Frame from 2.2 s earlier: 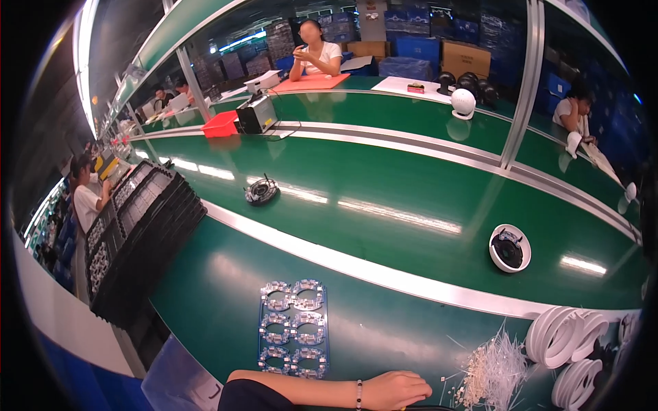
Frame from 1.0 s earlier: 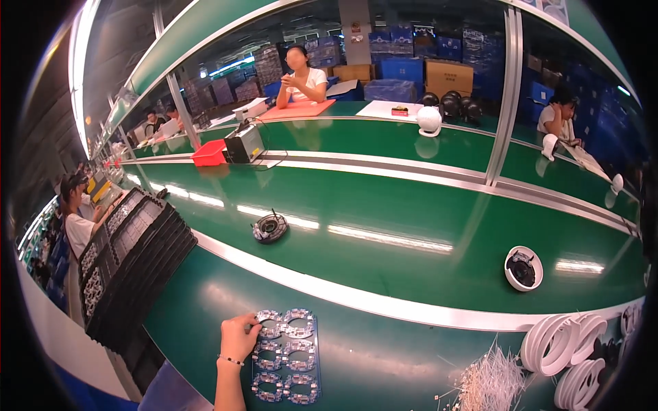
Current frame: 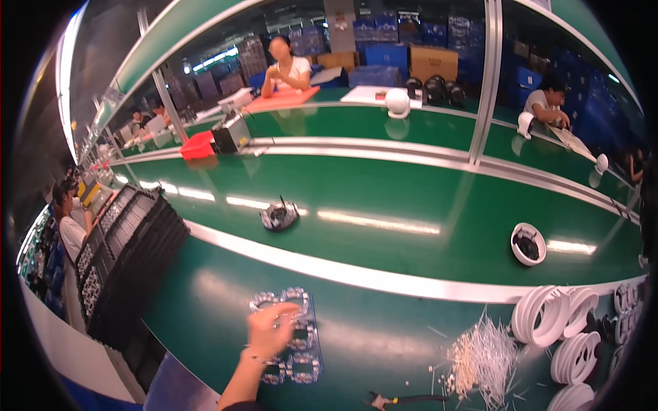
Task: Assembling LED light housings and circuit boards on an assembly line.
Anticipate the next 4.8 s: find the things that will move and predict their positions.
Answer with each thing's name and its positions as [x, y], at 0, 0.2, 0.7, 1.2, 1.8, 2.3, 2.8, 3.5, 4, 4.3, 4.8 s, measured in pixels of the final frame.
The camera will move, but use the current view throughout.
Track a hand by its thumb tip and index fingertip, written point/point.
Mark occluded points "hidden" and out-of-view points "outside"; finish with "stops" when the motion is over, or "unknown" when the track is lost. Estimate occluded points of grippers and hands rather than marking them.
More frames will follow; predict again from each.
black round disc with blue circuit board: [279, 216] [279, 216] [279, 216] [279, 216] [279, 216] [279, 216] [279, 216] [279, 216] [382, 237] [383, 245] [401, 221]
white plastic housing ring: [537, 314] [537, 314] [537, 314] [537, 314] [537, 314] [537, 314] [537, 314] [537, 314] [540, 315] [543, 313] [441, 324]
left hand: [300, 318]/[302, 313] [409, 381]/[416, 375] [303, 303]/[304, 297] [272, 301]/[272, 295] [274, 301]/[272, 301] [270, 299]/[268, 295] unknown
right hand: outside outside outside outside outside outside outside [540, 352]/[547, 347] [520, 327]/[529, 325] [530, 327]/[533, 328] [421, 366]/[427, 363]

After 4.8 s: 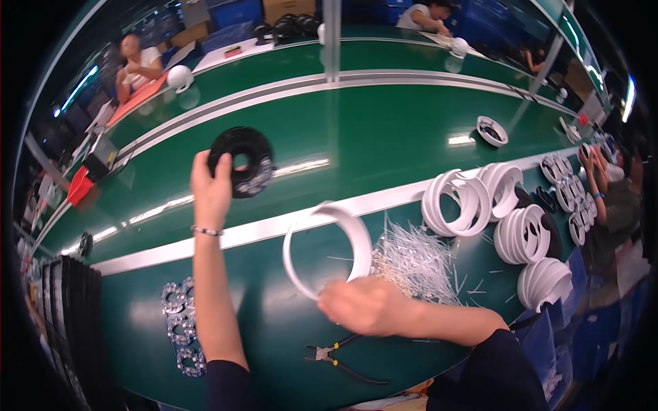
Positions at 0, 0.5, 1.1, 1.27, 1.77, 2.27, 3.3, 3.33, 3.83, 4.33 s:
black round disc with blue circuit board: [242, 162] [272, 168] [336, 193] [335, 207] [335, 227] [334, 227] [246, 205] stops
white plastic housing ring: [328, 251] [297, 296] [358, 189] [357, 200] [336, 230] [333, 229] [244, 204] stops
left hand: [223, 155]/[218, 152] [242, 166]/[246, 157] [325, 216]/[310, 182] [302, 231]/[345, 189] [292, 199]/[337, 190] [286, 204]/[335, 192] [205, 205]/[202, 196] [190, 222]/[189, 214] [171, 291]/[169, 285] [169, 291]/[166, 289]
right hand: [332, 304]/[334, 298] [301, 328]/[276, 279] [340, 217]/[389, 159] [339, 241]/[382, 165] [322, 280]/[365, 184] [325, 274]/[353, 181] [345, 404]/[322, 385] [346, 404]/[324, 385] [346, 396]/[326, 377] [347, 397]/[327, 377]

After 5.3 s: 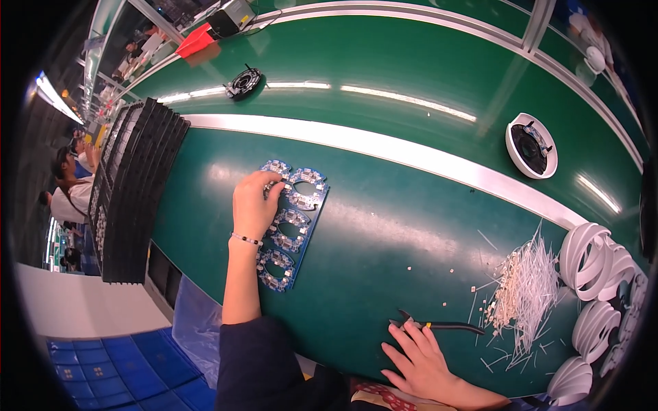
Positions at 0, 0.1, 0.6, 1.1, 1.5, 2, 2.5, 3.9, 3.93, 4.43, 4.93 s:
blue circuit board panel: [280, 225] [280, 225] [280, 225] [280, 225] [280, 225] [282, 223] [286, 225] [289, 239] stops
left hand: [279, 184]/[276, 179] [280, 183]/[277, 179] [277, 181]/[274, 180] [294, 179]/[292, 178] [292, 186]/[295, 175] [283, 184]/[282, 181] [289, 186]/[289, 181] [302, 198]/[302, 193] [301, 198]/[301, 193] [296, 194]/[296, 192] [319, 202]/[318, 198]

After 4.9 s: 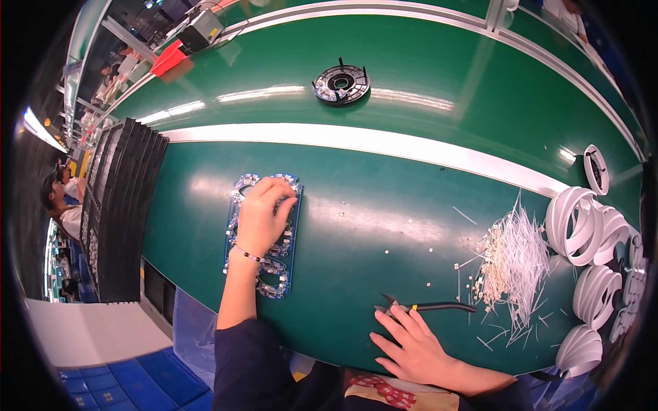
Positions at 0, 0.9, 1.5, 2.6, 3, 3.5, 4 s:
black round disc with blue circuit board: [341, 84] [341, 84] [341, 84] [401, 92] [417, 94] [342, 162] [341, 188]
white plastic housing ring: [573, 223] [573, 223] [573, 223] [574, 219] [577, 222] [423, 279] [410, 291]
left hand: [292, 198]/[290, 194] [294, 188]/[295, 178] [291, 188]/[290, 183] [414, 84]/[399, 54] [425, 86]/[419, 71] [324, 175]/[323, 149] [329, 218]/[315, 177]

